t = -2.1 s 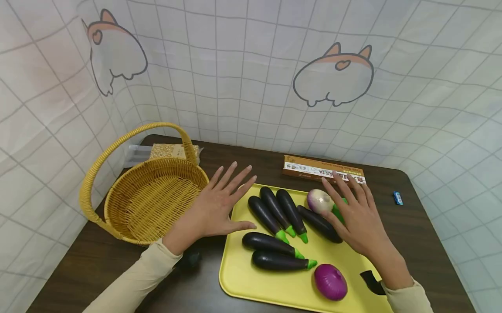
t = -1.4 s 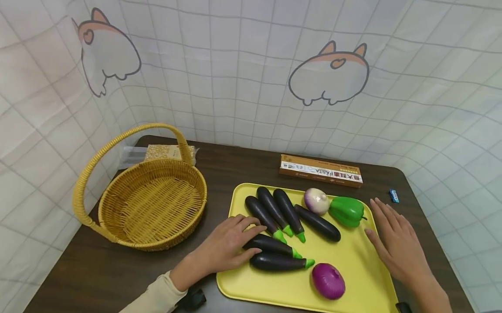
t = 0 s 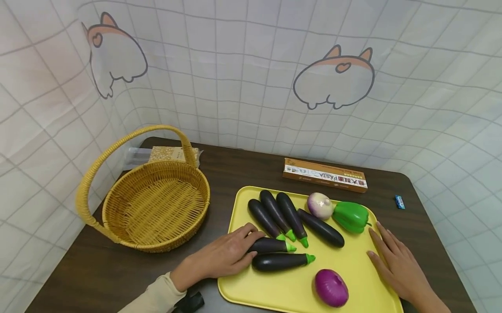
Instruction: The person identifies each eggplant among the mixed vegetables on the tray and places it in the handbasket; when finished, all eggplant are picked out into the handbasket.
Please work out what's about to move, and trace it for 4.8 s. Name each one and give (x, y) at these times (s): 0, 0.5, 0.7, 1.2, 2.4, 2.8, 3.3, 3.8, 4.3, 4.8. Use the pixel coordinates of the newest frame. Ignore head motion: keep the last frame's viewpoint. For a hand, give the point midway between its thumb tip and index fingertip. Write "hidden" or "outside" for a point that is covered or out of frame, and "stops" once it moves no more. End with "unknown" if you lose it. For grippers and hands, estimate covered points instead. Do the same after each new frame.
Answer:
dark purple eggplant with green stem: (264, 245) (252, 233) (241, 218) (206, 193) (173, 179) (170, 181) (173, 185) (168, 193) stops
left hand: (261, 241) (251, 230) (240, 217) (208, 195) (166, 179) (159, 182) (161, 183) (161, 179) (177, 173) (204, 183)

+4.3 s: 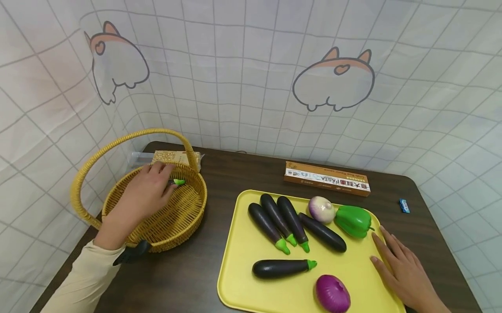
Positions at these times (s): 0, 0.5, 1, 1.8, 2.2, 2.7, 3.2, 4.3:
dark purple eggplant with green stem: (282, 268) (282, 268) (282, 268) (282, 268) (285, 268) (287, 273) (282, 265) (249, 226)
left hand: (177, 176) (204, 185) (243, 214) (275, 247) (287, 260) (289, 269) (283, 262) (256, 226)

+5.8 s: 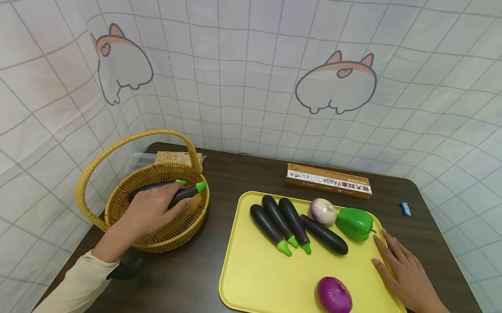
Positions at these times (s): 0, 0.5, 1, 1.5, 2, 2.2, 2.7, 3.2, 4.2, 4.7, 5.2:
dark purple eggplant with green stem: (179, 196) (166, 198) (164, 199) (163, 197) (154, 202) stops
left hand: (187, 198) (174, 198) (168, 200) (164, 197) (165, 194) (170, 192) (196, 192) (237, 212) (260, 215) (271, 215) (271, 206)

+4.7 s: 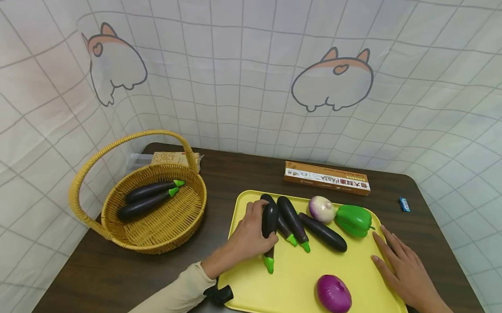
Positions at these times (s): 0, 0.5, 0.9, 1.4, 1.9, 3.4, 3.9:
dark purple eggplant with green stem: (269, 233) (266, 222) (248, 214) (216, 194) (175, 183) (175, 196) (173, 199)
left hand: (269, 214) (269, 206) (257, 195) (227, 178) (187, 172) (186, 185) (188, 188)

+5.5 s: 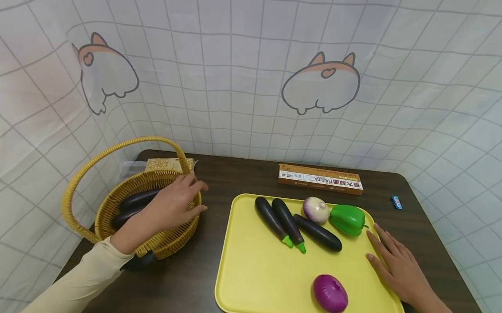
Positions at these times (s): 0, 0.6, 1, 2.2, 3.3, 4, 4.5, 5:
dark purple eggplant with green stem: (271, 219) (271, 219) (272, 221) (264, 237) (222, 197) (177, 200) (171, 207) (170, 212)
left hand: (208, 199) (256, 217) (270, 218) (270, 237) (227, 200) (185, 201) (180, 203) (182, 208)

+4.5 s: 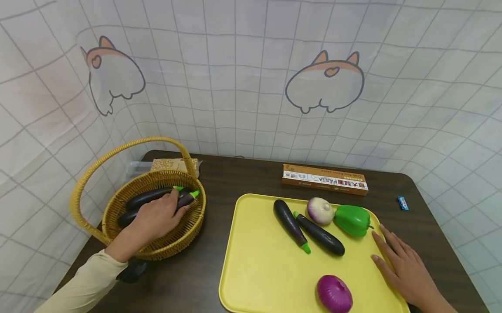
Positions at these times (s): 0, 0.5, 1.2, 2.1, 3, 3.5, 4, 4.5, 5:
dark purple eggplant with green stem: (176, 206) (175, 211) (175, 214) (171, 222) stops
dark purple eggplant with green stem: (290, 224) (290, 224) (290, 224) (290, 224) (291, 224) (289, 227) (280, 238) (275, 237) (255, 209)
left hand: (185, 202) (187, 207) (186, 207) (225, 199) (290, 221) (293, 231) (288, 241) (281, 235) (264, 208)

